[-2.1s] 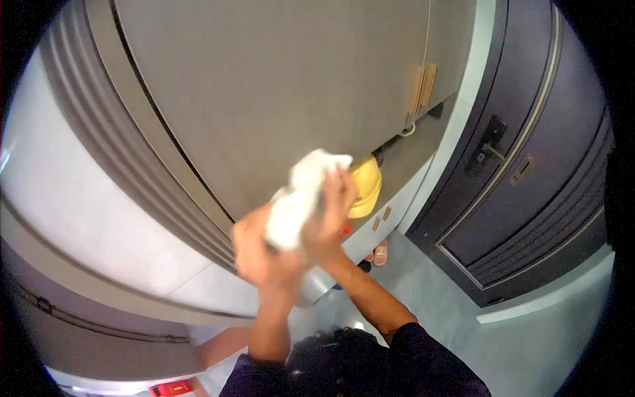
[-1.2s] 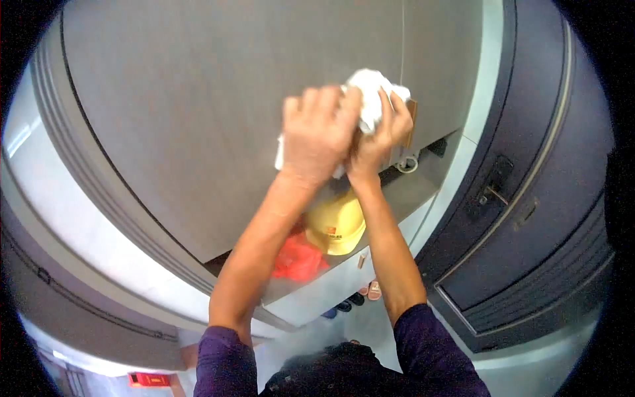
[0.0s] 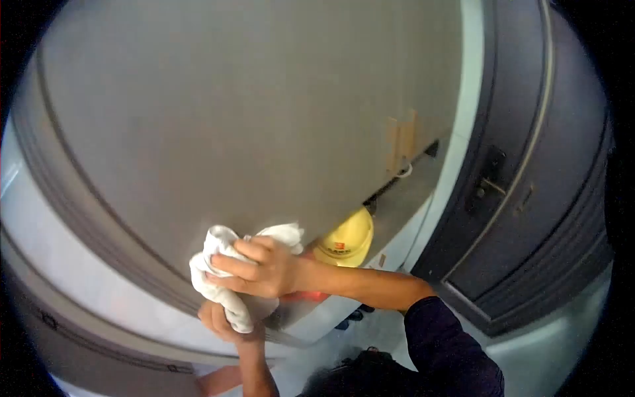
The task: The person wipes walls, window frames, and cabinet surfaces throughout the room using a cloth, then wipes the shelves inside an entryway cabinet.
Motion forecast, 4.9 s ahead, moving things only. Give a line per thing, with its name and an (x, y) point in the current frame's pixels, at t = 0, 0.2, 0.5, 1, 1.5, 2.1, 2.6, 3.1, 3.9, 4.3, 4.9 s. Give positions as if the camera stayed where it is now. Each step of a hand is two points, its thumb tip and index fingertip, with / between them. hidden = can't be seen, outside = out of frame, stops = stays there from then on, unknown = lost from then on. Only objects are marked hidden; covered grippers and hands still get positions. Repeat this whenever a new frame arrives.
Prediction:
white cloth: (228, 268) (254, 244) (343, 129) (411, 90) (413, 131) (401, 235) (421, 226) (424, 227) (447, 197) (443, 147) (443, 102)
left hand: (239, 293)/(217, 293) (263, 272)/(237, 270) (340, 158)/(329, 142) (404, 96)/(404, 85) (424, 133)/(415, 122) (396, 236)/(391, 234) (416, 230)/(408, 225) (418, 230)/(413, 225) (441, 200)/(437, 196) (442, 146)/(440, 135) (439, 102)/(443, 93)
right hand: (228, 275)/(211, 271) (252, 253)/(239, 245) (339, 134)/(341, 110) (410, 89)/(411, 74) (421, 133)/(425, 117) (403, 139)/(412, 135) (404, 140)/(412, 138) (404, 140)/(412, 137) (422, 145)/(420, 141) (447, 166)/(450, 149) (445, 114)/(445, 105)

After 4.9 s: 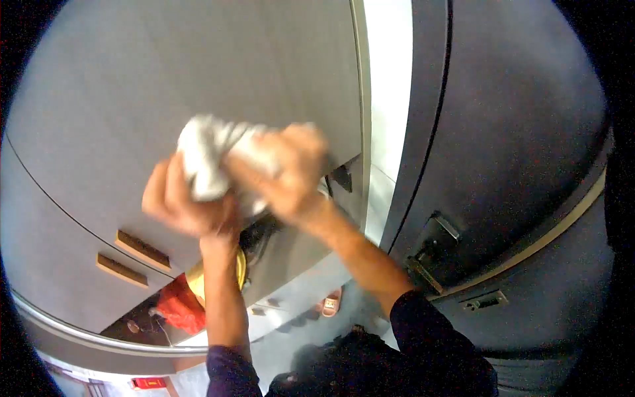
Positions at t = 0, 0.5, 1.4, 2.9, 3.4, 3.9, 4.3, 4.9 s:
white cloth: (223, 154) (350, 143) (313, 238) (284, 313) (312, 377) outside outside (343, 381)
left hand: (217, 156)/(184, 152) (352, 138)/(358, 122) (298, 242)/(295, 232) (272, 311)/(275, 300) (305, 381)/(313, 371) outside outside/(363, 393) (333, 301)/(336, 296)
right hand: (253, 174)/(237, 159) (349, 161)/(358, 149) (313, 242)/(308, 234) (283, 316)/(288, 310) (308, 384)/(325, 369) outside outside (349, 393)/(356, 383)

